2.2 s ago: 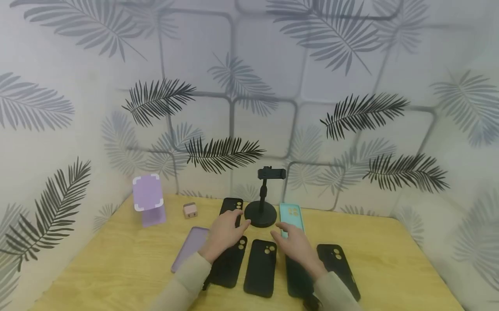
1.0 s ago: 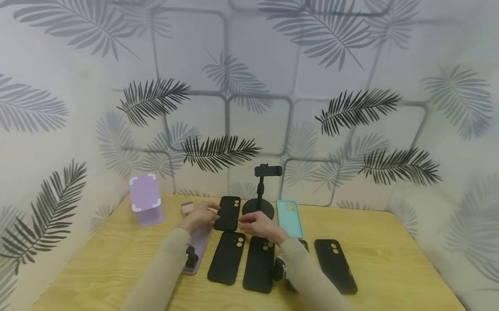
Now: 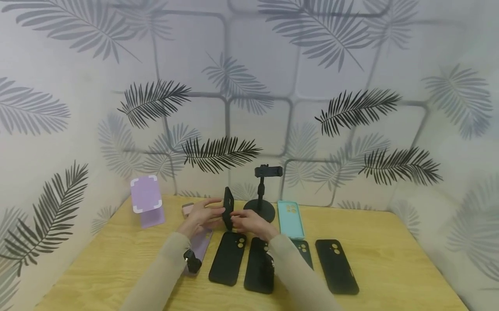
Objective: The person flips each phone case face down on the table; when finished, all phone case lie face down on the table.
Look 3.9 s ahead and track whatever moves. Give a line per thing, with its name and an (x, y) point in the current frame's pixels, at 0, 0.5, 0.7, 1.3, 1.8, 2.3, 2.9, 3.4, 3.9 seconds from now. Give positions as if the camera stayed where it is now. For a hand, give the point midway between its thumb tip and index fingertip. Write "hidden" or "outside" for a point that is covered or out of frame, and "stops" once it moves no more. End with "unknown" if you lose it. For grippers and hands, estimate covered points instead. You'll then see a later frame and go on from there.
left hand: (226, 200) (233, 207) (231, 209) (225, 209) (209, 212) (188, 232) (192, 237) (190, 236) (195, 229)
right hand: (234, 211) (235, 207) (238, 207) (238, 215) (233, 216) (215, 236) (210, 246) (209, 245) (206, 245)

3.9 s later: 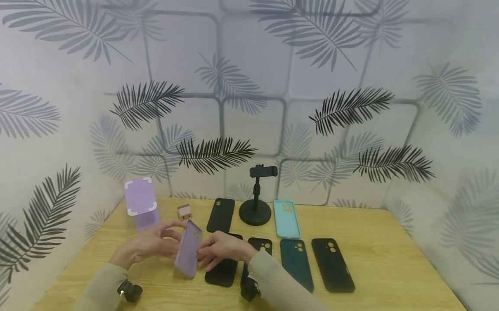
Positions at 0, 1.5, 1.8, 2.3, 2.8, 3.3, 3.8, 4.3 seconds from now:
black phone case: (224, 262) (224, 262) (224, 262) (224, 262) (224, 262) (224, 262) (227, 253) (228, 253)
left hand: (191, 230) (199, 235) (196, 236) (190, 236) (204, 227) (222, 233) (222, 228) (226, 225)
right hand: (202, 246) (209, 237) (207, 240) (204, 245) (224, 235) (244, 235) (242, 237) (232, 238)

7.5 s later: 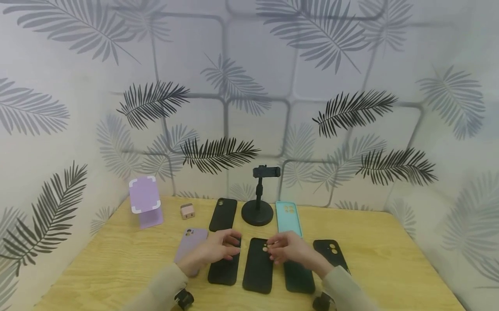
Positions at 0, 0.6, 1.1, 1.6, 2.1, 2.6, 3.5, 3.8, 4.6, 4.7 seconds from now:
left hand: (243, 235) (255, 244) (251, 236) (252, 233) (258, 234) (263, 238) (258, 239) (257, 238) (263, 235) (265, 236)
right hand: (268, 239) (274, 251) (272, 249) (266, 247) (263, 242) (263, 244) (274, 246) (273, 250) (282, 244) (285, 243)

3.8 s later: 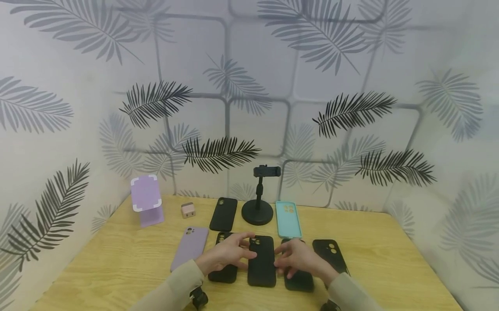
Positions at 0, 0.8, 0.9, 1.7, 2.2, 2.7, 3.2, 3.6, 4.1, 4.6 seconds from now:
dark teal phone case: (297, 267) (297, 267) (297, 267) (297, 267) (294, 261) (293, 260) (293, 258) (295, 257) (300, 260) (299, 262)
left hand: (257, 237) (263, 234) (265, 235) (282, 243) (284, 241) (283, 239) (288, 243) (291, 248) stops
right hand: (273, 249) (282, 243) (285, 242) (305, 250) (303, 250) (298, 249) (291, 246) (292, 245) (304, 244) (306, 251)

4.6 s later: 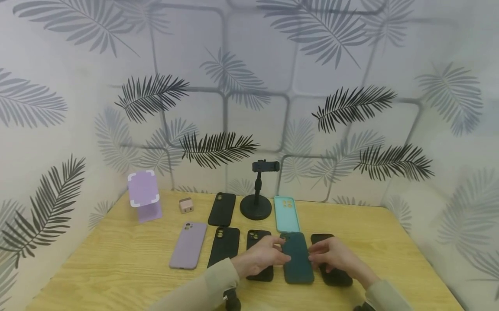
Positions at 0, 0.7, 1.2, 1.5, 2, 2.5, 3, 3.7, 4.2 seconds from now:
left hand: (286, 242) (281, 224) (278, 209) (279, 208) (277, 208) (281, 207) (286, 208) (281, 211) (279, 210)
right hand: (304, 246) (302, 227) (296, 216) (295, 216) (291, 213) (288, 211) (287, 206) (294, 207) (297, 213)

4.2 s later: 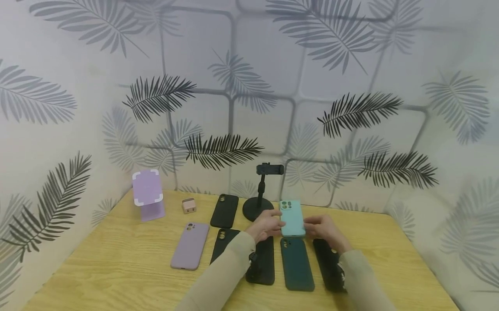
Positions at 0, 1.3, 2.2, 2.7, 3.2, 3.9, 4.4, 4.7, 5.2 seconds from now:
left hand: (282, 214) (294, 227) (319, 249) (316, 242) (317, 244) (325, 242) (327, 249) (325, 252) (322, 252)
right hand: (300, 217) (324, 232) (336, 252) (335, 251) (331, 252) (327, 245) (330, 245) (334, 247) (339, 251)

